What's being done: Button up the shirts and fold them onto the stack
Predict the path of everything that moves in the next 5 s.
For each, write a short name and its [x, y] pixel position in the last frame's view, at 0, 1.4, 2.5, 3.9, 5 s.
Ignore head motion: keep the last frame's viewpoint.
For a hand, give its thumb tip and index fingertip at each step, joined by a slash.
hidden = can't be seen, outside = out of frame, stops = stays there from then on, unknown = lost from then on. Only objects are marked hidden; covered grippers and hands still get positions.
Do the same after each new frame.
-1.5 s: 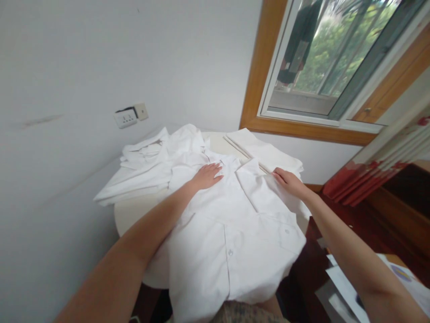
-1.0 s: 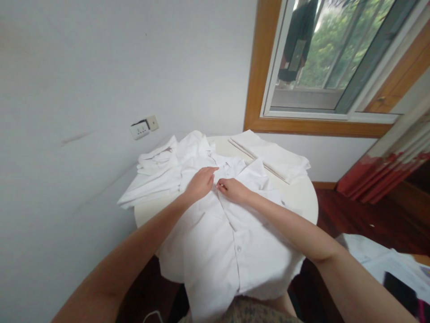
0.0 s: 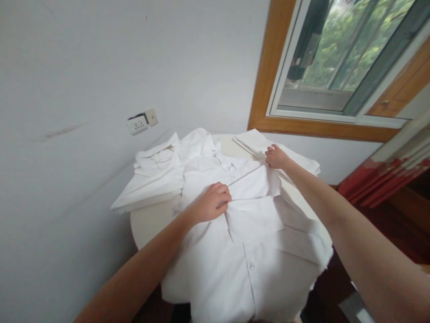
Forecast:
left hand: [225, 205]/[229, 208] [216, 209]/[221, 210] [219, 204]/[222, 204] [201, 224]/[204, 226] [198, 180]/[190, 175]
right hand: [270, 162]/[270, 163] [287, 192]/[280, 185] [276, 173]/[278, 175] [277, 175]/[277, 176] [274, 171]/[277, 174]

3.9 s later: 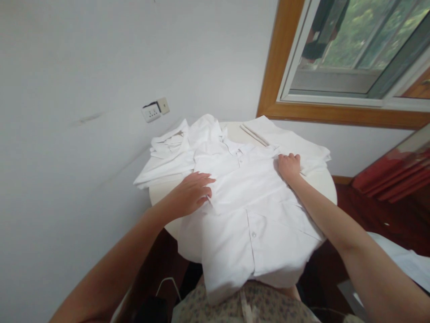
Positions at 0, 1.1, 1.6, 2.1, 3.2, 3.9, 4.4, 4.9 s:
white button-up shirt with pockets: [245, 211] [245, 209] [244, 209] [245, 204] [248, 221] [244, 184] [243, 184] [244, 188]
left hand: [206, 197]/[209, 200] [204, 161]/[197, 157] [213, 147]/[203, 144] [207, 150]/[210, 147] [212, 179]/[207, 176] [211, 142]/[209, 139] [207, 190]/[211, 187] [195, 213]/[198, 198]
right hand: [281, 160]/[281, 161] [278, 157]/[282, 160] [268, 149]/[274, 147] [281, 148]/[278, 144] [280, 174]/[277, 171] [275, 141]/[275, 139] [282, 176]/[275, 176] [291, 209]/[283, 192]

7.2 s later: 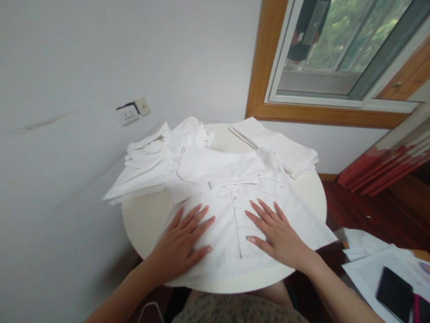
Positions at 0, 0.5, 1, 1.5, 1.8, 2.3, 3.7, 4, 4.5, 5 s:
white button-up shirt with pockets: [234, 207] [236, 211] [239, 218] [243, 184] [231, 171] [234, 174] [234, 185] [236, 196] [229, 198] [229, 200]
left hand: [206, 248]/[214, 220] [188, 283]/[205, 262] [165, 294]/[189, 275] [182, 171]/[176, 171] [191, 149]/[188, 147] [226, 175]/[228, 167] [215, 187]/[219, 177] [212, 200]/[215, 187] [178, 191]/[167, 197] [174, 196]/[169, 198]
right hand: [252, 239]/[245, 213] [297, 273]/[283, 242] [320, 268]/[299, 253] [314, 173]/[308, 170] [270, 147]/[271, 149] [260, 150]/[259, 147] [252, 173]/[254, 164] [258, 185]/[261, 174] stops

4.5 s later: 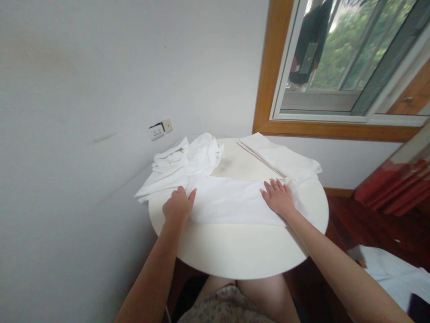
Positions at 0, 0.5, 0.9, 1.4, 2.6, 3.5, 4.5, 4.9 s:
white button-up shirt with pockets: [235, 200] [236, 199] [241, 195] [243, 197] [283, 141] hidden [277, 149] [277, 149]
white short-sleeved shirt: [180, 166] [180, 166] [180, 166] [180, 166] [180, 166] [180, 166] [190, 172] [197, 177]
left hand: [194, 191]/[184, 196] [191, 194]/[186, 196] [190, 198]/[178, 203] [196, 201]/[189, 204] [250, 110]/[248, 114] [215, 171]/[219, 169] [228, 167]/[230, 165] [243, 188]/[248, 183]
right hand: [262, 191]/[266, 183] [263, 191]/[266, 183] [297, 183]/[300, 180] [284, 194]/[284, 192] unknown

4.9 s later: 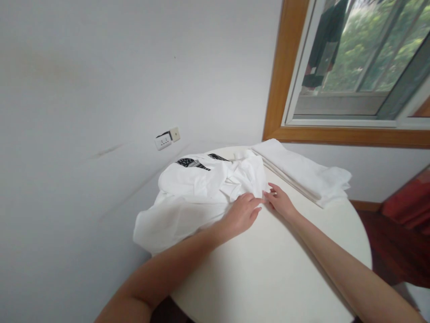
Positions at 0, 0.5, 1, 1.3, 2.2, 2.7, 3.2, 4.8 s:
white short-sleeved shirt: [205, 196] [218, 198] [228, 208] [229, 213] [226, 220] [224, 221] [227, 224] [230, 231]
left hand: [259, 209]/[264, 204] [246, 198]/[250, 194] [231, 189]/[228, 186] [231, 189]/[232, 180] [247, 205]/[245, 178] [241, 201]/[246, 184] [246, 206]/[255, 197] [251, 204]/[249, 197]
right hand: [264, 192]/[266, 185] [291, 185]/[288, 181] [310, 182]/[306, 181] [312, 178]/[306, 179] [269, 202]/[259, 199] unknown

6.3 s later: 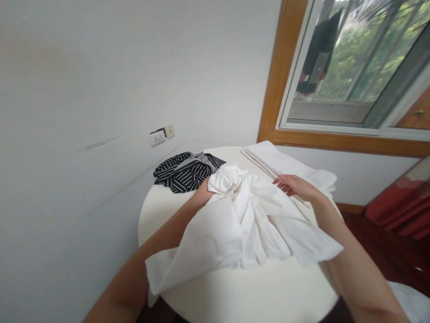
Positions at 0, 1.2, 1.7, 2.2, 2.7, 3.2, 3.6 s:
white short-sleeved shirt: [235, 224] [251, 260] [254, 251] [256, 258] [249, 253] stops
left hand: [229, 190]/[221, 176] [245, 195]/[242, 183] [230, 194]/[225, 190] [218, 179]/[205, 184] [195, 167]/[195, 162] [229, 177]/[227, 179] [230, 169]/[229, 178]
right hand: [279, 177]/[274, 184] [269, 201]/[260, 192] [263, 187]/[256, 180] unknown

